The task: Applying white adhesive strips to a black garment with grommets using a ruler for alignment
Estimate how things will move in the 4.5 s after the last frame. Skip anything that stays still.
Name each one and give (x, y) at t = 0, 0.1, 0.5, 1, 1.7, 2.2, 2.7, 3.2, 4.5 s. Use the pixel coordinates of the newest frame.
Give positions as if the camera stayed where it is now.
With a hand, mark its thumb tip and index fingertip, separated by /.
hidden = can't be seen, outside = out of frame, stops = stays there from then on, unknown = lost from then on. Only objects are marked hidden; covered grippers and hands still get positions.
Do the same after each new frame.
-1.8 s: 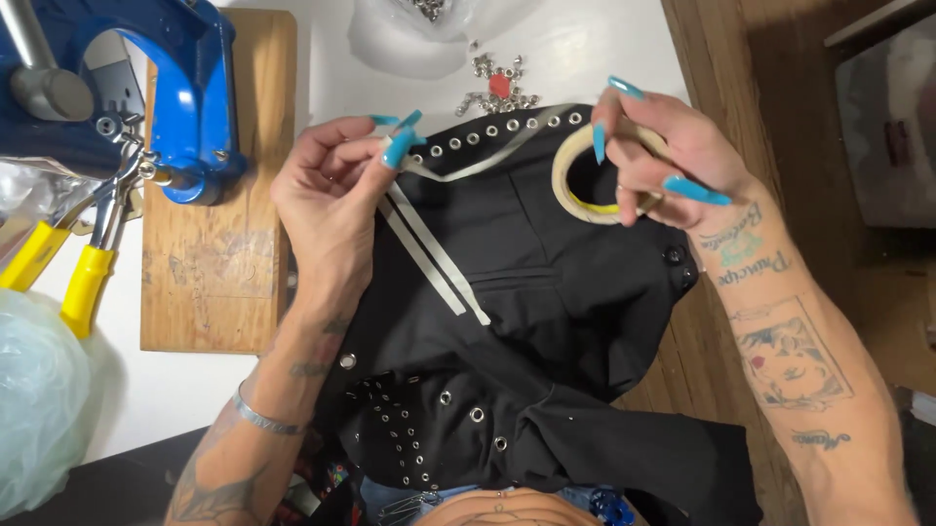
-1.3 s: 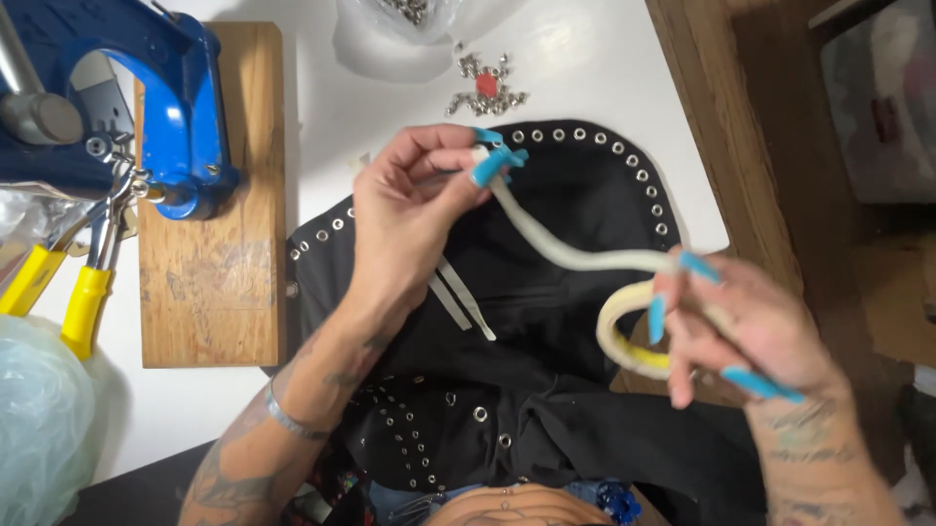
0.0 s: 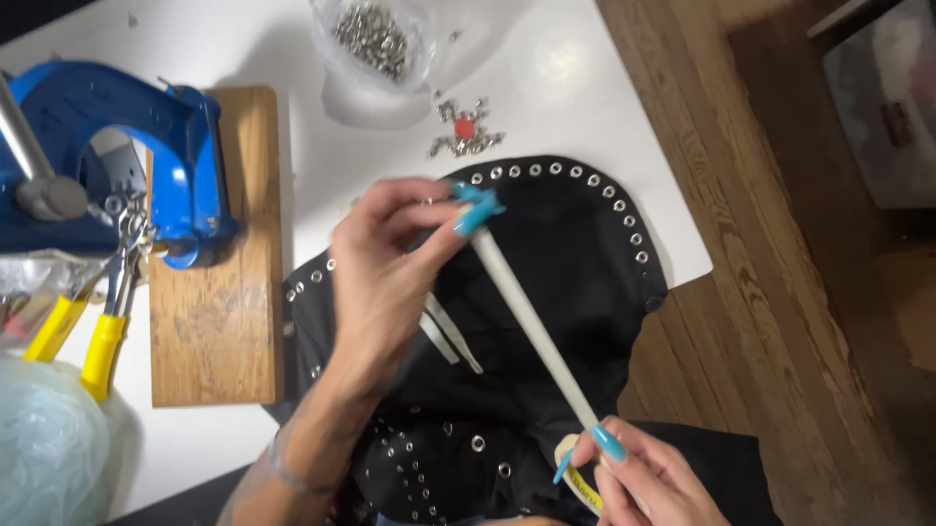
roll of masking tape: (585, 476) (578, 470) (565, 460) (565, 429) (555, 415) (559, 414) (562, 420) (564, 418) (550, 442)
strip of white tape: (532, 327) (509, 339) (505, 313) (505, 277) (496, 266) (501, 267) (505, 271) (507, 270) (497, 281)
left hand: (474, 215)/(449, 193) (436, 239)/(410, 223) (448, 204)/(416, 183) (455, 168)/(438, 164) (444, 162)/(431, 151) (450, 161)/(444, 148) (458, 171)/(451, 158) (453, 165)/(442, 138) (445, 264)/(465, 214)
right hand: (600, 446)/(571, 468) (588, 438)/(598, 514) (567, 417)/(531, 450) (565, 378)/(522, 401) (550, 376)/(513, 395) (557, 375)/(518, 392) (561, 380)/(522, 398) (568, 372)/(551, 439) (549, 398)/(503, 403)

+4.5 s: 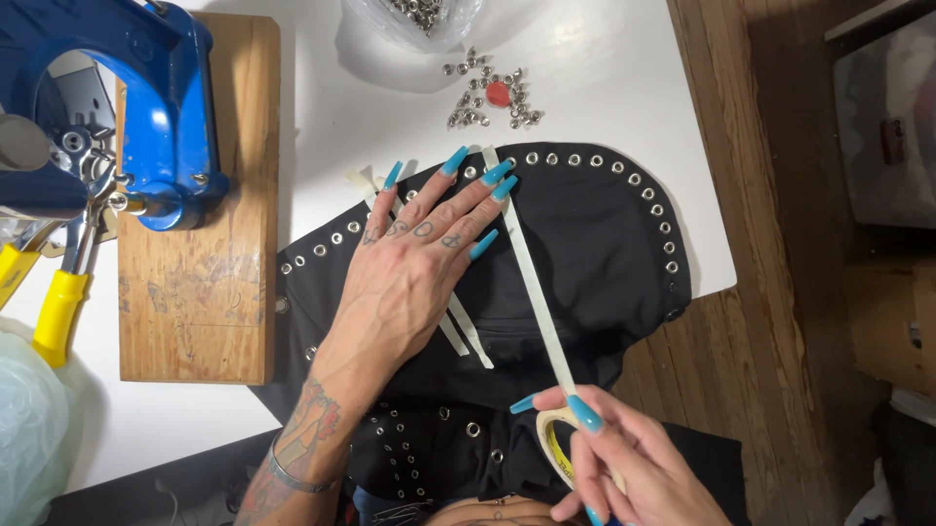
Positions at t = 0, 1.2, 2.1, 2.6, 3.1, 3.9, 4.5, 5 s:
roll of masking tape: (573, 449) (576, 432) (583, 437) (589, 435) (586, 431) (563, 438) (564, 432) (569, 439)
left hand: (471, 247)/(501, 196) (527, 268)/(499, 192) (513, 257)/(500, 195) (497, 255)/(502, 193) (474, 250)/(500, 196) (480, 251)/(499, 193) (476, 251)/(495, 193) (469, 252)/(489, 195)
right hand: (577, 404)/(521, 401) (577, 406)/(530, 389) (588, 406)/(540, 393) (597, 404)/(546, 404) (594, 410)/(549, 413) (574, 414)/(527, 413) (576, 405)/(533, 405) (578, 423)/(530, 421)

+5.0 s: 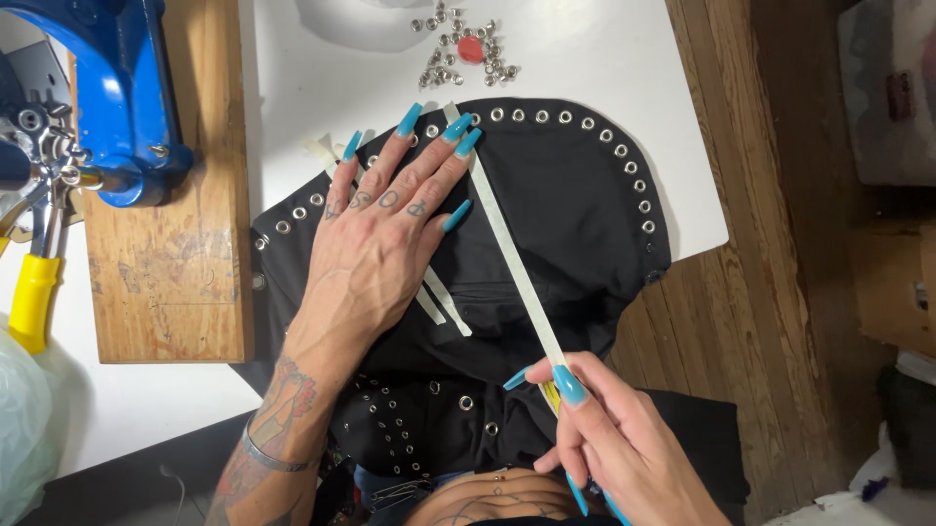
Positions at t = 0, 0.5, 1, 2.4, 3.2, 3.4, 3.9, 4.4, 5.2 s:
roll of masking tape: (554, 400) (557, 393) (554, 388) (605, 357) outside outside outside outside (646, 504)
strip of white tape: (503, 238) (506, 230) (507, 231) (503, 209) (504, 223) stops
left hand: (447, 214)/(464, 152) (446, 215)/(468, 149) (459, 215)/(471, 141) (517, 366)/(563, 308) (534, 258)/(546, 162) (549, 282)/(579, 192) unknown
right hand: (562, 384)/(515, 385) (566, 369)/(524, 369) (562, 367)/(522, 366) (554, 363)/(546, 347) outside/(637, 493) outside outside outside (607, 524)/(693, 412)

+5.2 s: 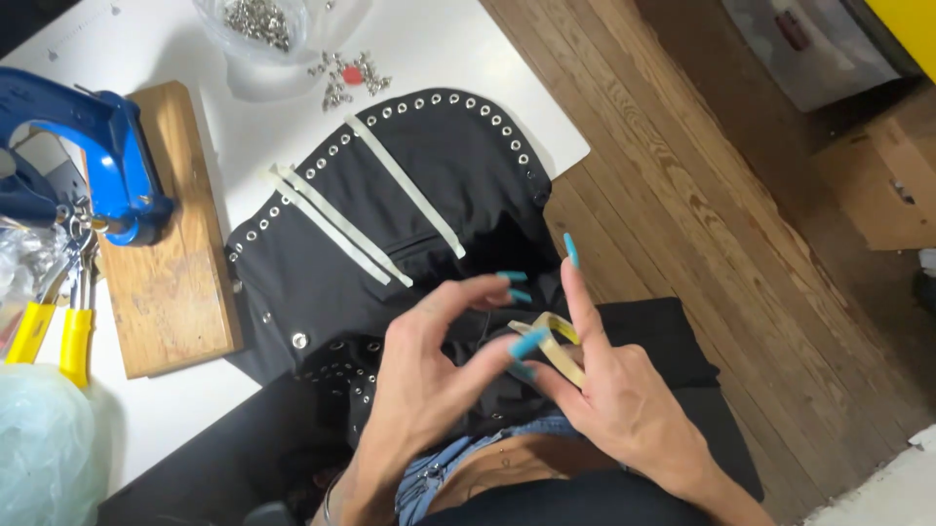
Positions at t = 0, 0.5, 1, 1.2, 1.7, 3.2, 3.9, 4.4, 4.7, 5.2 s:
roll of masking tape: (556, 348) (554, 367) (544, 356) (499, 321) (469, 276) (459, 259) (462, 260) (463, 261) (464, 261) (473, 256)
strip of white tape: hidden hidden (462, 286) (415, 201) (397, 162) (382, 152) (389, 155) (379, 151) (388, 156) (395, 160)
left hand: (524, 331)/(509, 284) (511, 346)/(511, 353) (389, 222)/(388, 230) (332, 117)/(329, 120) (343, 80)/(329, 79) (331, 73)/(322, 78) (338, 86)/(327, 84) (314, 74)/(303, 30) (311, 147)/(341, 104) (313, 157)/(348, 110)
right hand: (531, 374)/(571, 262) (531, 385)/(548, 284) (529, 347)/(502, 318) (501, 283)/(470, 304) (453, 235)/(439, 258) (444, 210)/(436, 254) (446, 211)/(438, 254) (446, 214)/(437, 256) (446, 212)/(437, 256) (460, 212)/(449, 247)

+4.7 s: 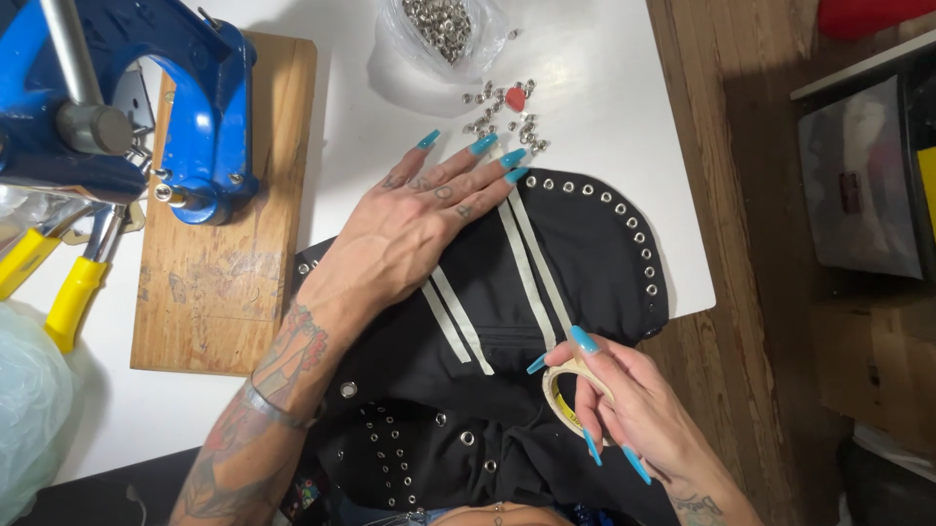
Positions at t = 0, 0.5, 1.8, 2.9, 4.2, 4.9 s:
left hand: (459, 209)/(512, 176) (450, 213)/(510, 180) (461, 209)/(517, 181) (476, 264)/(536, 241) (503, 303)/(541, 254) (523, 338)/(561, 277)
right hand: (580, 339)/(541, 369) (595, 346)/(557, 365) (581, 349)/(551, 374) (578, 358)/(547, 386) (584, 362)/(550, 386) (575, 363)/(545, 383)

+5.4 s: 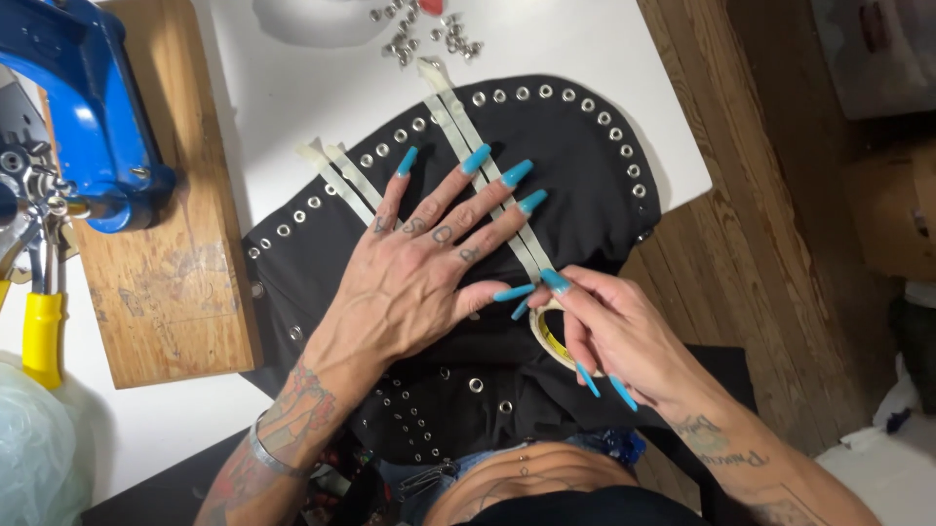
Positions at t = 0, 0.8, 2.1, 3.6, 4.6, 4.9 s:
roll of masking tape: (565, 335) (570, 335) (606, 302) (736, 303) (648, 328) (553, 412)
left hand: (517, 301)/(535, 206) (516, 315)/(536, 228) (517, 322)/(549, 254) (544, 336)/(565, 247) (464, 279)/(488, 200) (513, 414)/(534, 377)
right hand: (553, 281)/(528, 307) (561, 283)/(531, 314) (552, 296)/(559, 310) (679, 293)/(726, 271) (613, 343)/(597, 284) (533, 420)/(528, 385)

